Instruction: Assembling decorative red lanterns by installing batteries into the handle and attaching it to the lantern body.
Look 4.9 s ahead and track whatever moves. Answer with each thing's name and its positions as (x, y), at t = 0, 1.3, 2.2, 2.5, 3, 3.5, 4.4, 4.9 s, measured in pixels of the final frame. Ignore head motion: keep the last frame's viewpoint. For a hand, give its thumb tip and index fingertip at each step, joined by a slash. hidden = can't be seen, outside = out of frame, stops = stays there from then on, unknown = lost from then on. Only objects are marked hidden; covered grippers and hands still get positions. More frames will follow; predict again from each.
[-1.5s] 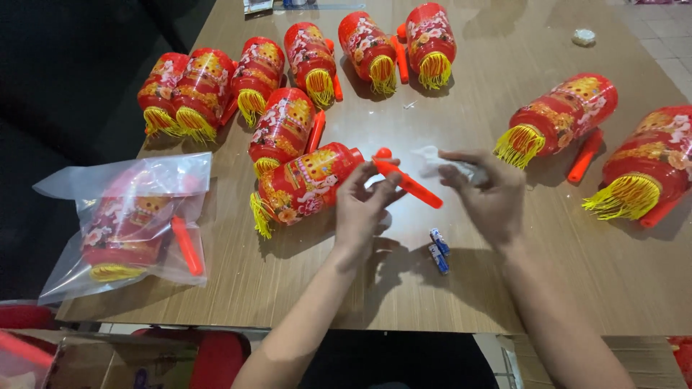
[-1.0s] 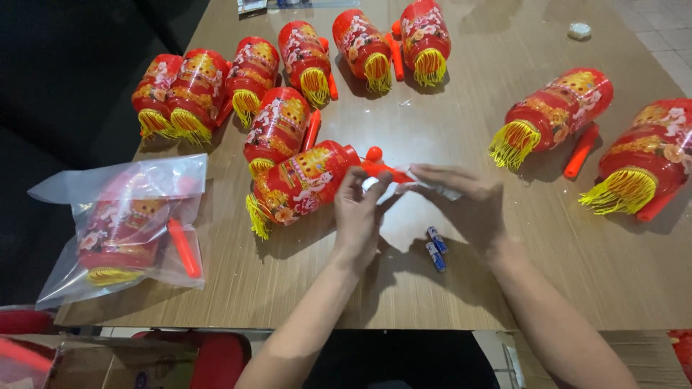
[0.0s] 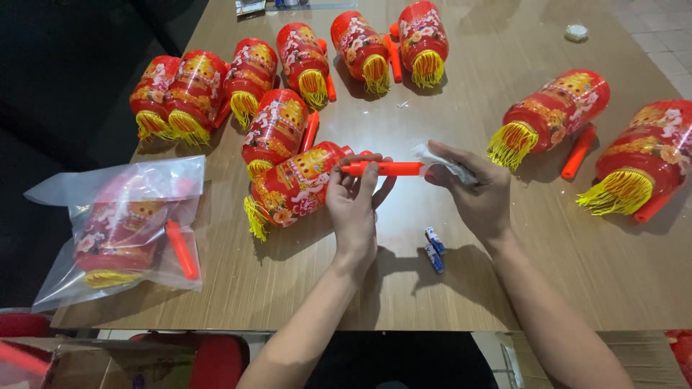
orange-red handle tube: (390, 169) (397, 190) (413, 190) (433, 184) (423, 194) (421, 180) (416, 184) (414, 183)
crumpled white tissue: (446, 164) (449, 193) hidden hidden (410, 197) stops
small orange-red handle cap: (350, 169) (360, 179) (383, 175) (394, 184) hidden hidden hidden hidden
left hand: (376, 163)/(363, 155) (379, 175)/(371, 170) (398, 182)/(364, 172) (400, 193)/(398, 175) (398, 208)/(389, 200) (391, 195)/(382, 192) (393, 195)/(384, 201) (393, 197)/(382, 192)
right hand: (431, 166)/(429, 145) (423, 195)/(419, 182) (412, 206)/(413, 183) (427, 180)/(423, 171) (423, 192)/(421, 190) (427, 189)/(426, 172) (439, 166)/(436, 177) (424, 186)/(420, 176)

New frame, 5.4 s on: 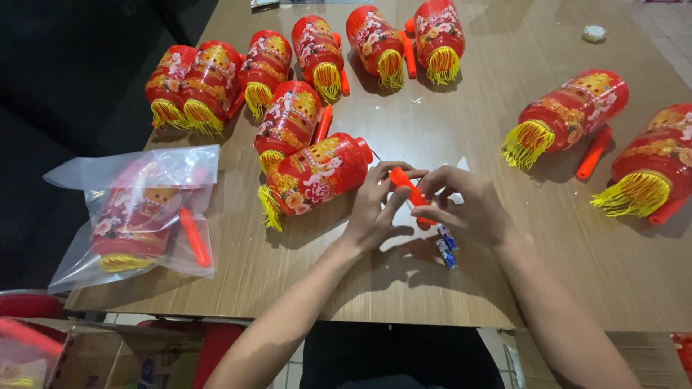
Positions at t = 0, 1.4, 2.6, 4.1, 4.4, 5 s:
orange-red handle tube: (411, 196) (415, 199) (411, 195) (459, 174) (462, 171) (442, 181)
blue and white AA battery: (448, 238) (437, 191) hidden hidden hidden hidden
blue and white AA battery: (446, 254) (446, 254) (442, 177) (468, 149) (455, 150) (418, 176)
small orange-red handle cap: hidden (425, 214) (425, 214) (425, 214) (419, 206) (400, 177)
left hand: (411, 189)/(421, 175) (422, 206)/(431, 193) (420, 202)/(426, 188) (418, 210)/(433, 192) (424, 225)/(428, 217) (407, 185)/(412, 162)
right hand: (411, 212)/(420, 192) (442, 197)/(446, 184) (446, 180)/(458, 172) (440, 187)/(447, 168) (450, 178)/(447, 166) (430, 185)/(429, 171)

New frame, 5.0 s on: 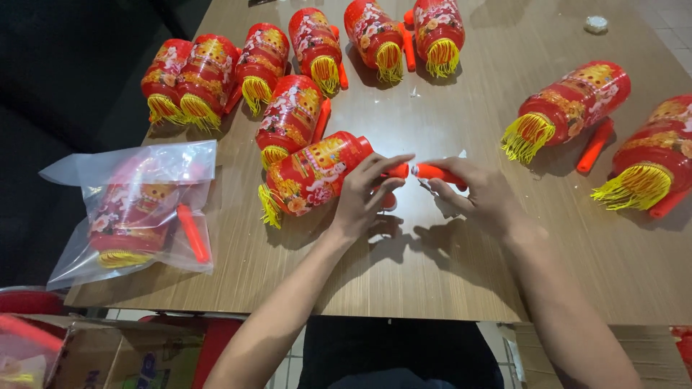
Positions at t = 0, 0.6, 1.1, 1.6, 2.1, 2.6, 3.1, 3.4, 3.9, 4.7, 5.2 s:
right hand: (428, 179)/(427, 165) (433, 183)/(440, 170) (436, 182)/(441, 170) (430, 192)/(433, 177) (436, 185)/(433, 173) (439, 179)/(434, 172) (432, 184)/(442, 176) (424, 197)/(439, 162) (438, 185)/(441, 161) (432, 184)/(433, 157) (435, 182)/(440, 172)

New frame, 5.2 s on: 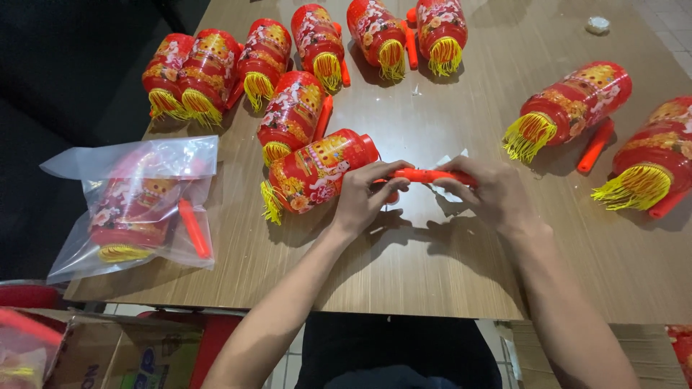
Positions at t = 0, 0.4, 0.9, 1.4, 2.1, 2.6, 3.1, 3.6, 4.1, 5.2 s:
red lantern with yellow tassel: (319, 171) (319, 171) (319, 171) (319, 171) (319, 171) (366, 123) (376, 146) (380, 154) (382, 155) (374, 139)
orange-red handle tube: (446, 177) (444, 174) (445, 180) (440, 183) (442, 174) (503, 140) (483, 147) (477, 141) (466, 142) (477, 139)
small orange-red handle cap: (405, 174) (404, 171) (406, 177) (405, 179) (413, 167) (501, 109) (482, 110) (475, 116) (463, 119) (476, 117)
left hand: (407, 180)/(408, 162) (406, 178)/(407, 162) (408, 185)/(410, 166) (408, 185)/(409, 172) (405, 172)/(387, 137) (375, 146)/(324, 84) (340, 141)/(377, 133) (342, 146)/(381, 142) (348, 153)/(389, 146) (392, 161)/(335, 112)
right hand: (438, 180)/(443, 170) (440, 179)/(441, 160) (438, 182)/(442, 178) (436, 180)/(434, 181) (436, 181)/(439, 169) (515, 140)/(484, 142) (492, 138)/(459, 133) (489, 137)/(460, 143) (468, 137)/(446, 150) (476, 148)/(467, 129)

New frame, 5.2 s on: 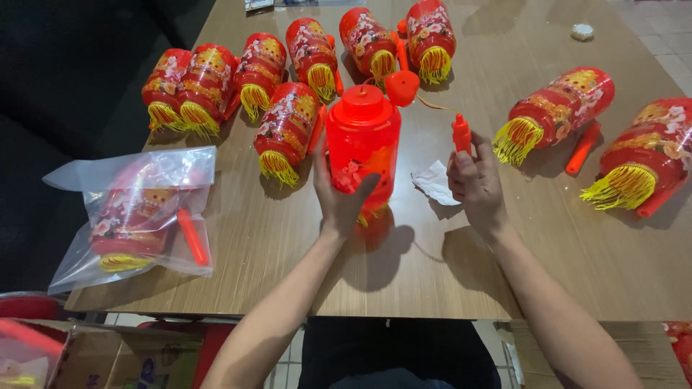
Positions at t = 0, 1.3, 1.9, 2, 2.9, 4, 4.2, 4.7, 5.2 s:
red lantern with yellow tassel: (363, 148) (360, 149) (362, 150) (362, 150) (370, 157) stops
orange-red handle tube: (463, 146) (452, 153) stops
small orange-red handle cap: (461, 124) (447, 131) stops
left hand: (381, 168)/(326, 122) (359, 171)/(316, 124) (352, 169)/(314, 120) (355, 168)/(318, 119) (349, 162)/(328, 116) (333, 154)/(370, 151) (332, 154)/(369, 152) (333, 153)/(372, 152) (335, 153)/(374, 152)
right hand: (462, 154)/(453, 136) (454, 158)/(444, 141) stops

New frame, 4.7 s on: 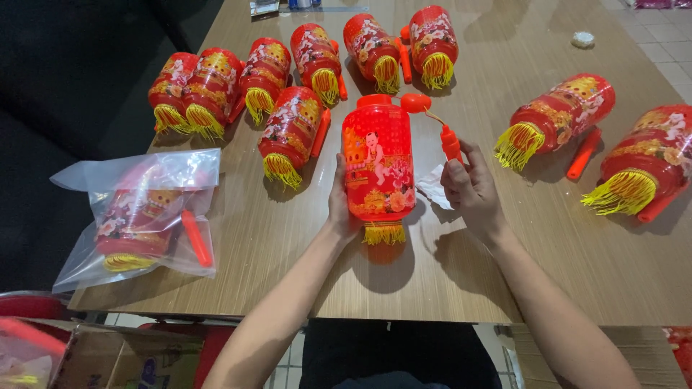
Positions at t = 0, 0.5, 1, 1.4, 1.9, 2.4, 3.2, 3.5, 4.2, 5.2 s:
red lantern with yellow tassel: (378, 161) (379, 162) (379, 161) (390, 163) (318, 190) stops
orange-red handle tube: (453, 156) (454, 157) (453, 158) (457, 158) (436, 180) (441, 186) (442, 190) (435, 195) (428, 188) (436, 183)
small orange-red handle cap: (448, 134) (448, 136) (445, 137) (449, 139) (404, 174) (410, 185) (410, 190) (409, 194) (401, 187) (400, 184)
left hand: (337, 156)/(376, 155) (339, 156)/(378, 155) (341, 157)/(373, 151) (395, 187)/(391, 137) (407, 197)/(412, 152) (412, 196)/(398, 183) (411, 198)/(396, 186) (415, 203)/(397, 189) (407, 198)/(387, 187) (404, 193)/(387, 181)
right hand: (455, 160)/(445, 143) (456, 158)/(444, 146) (456, 159)/(444, 149) (458, 164)/(450, 139) (425, 186)/(422, 156) (432, 189)/(426, 175) (432, 195)/(426, 172) (426, 198)/(423, 195) (425, 190)/(423, 183) (421, 192)/(429, 180)

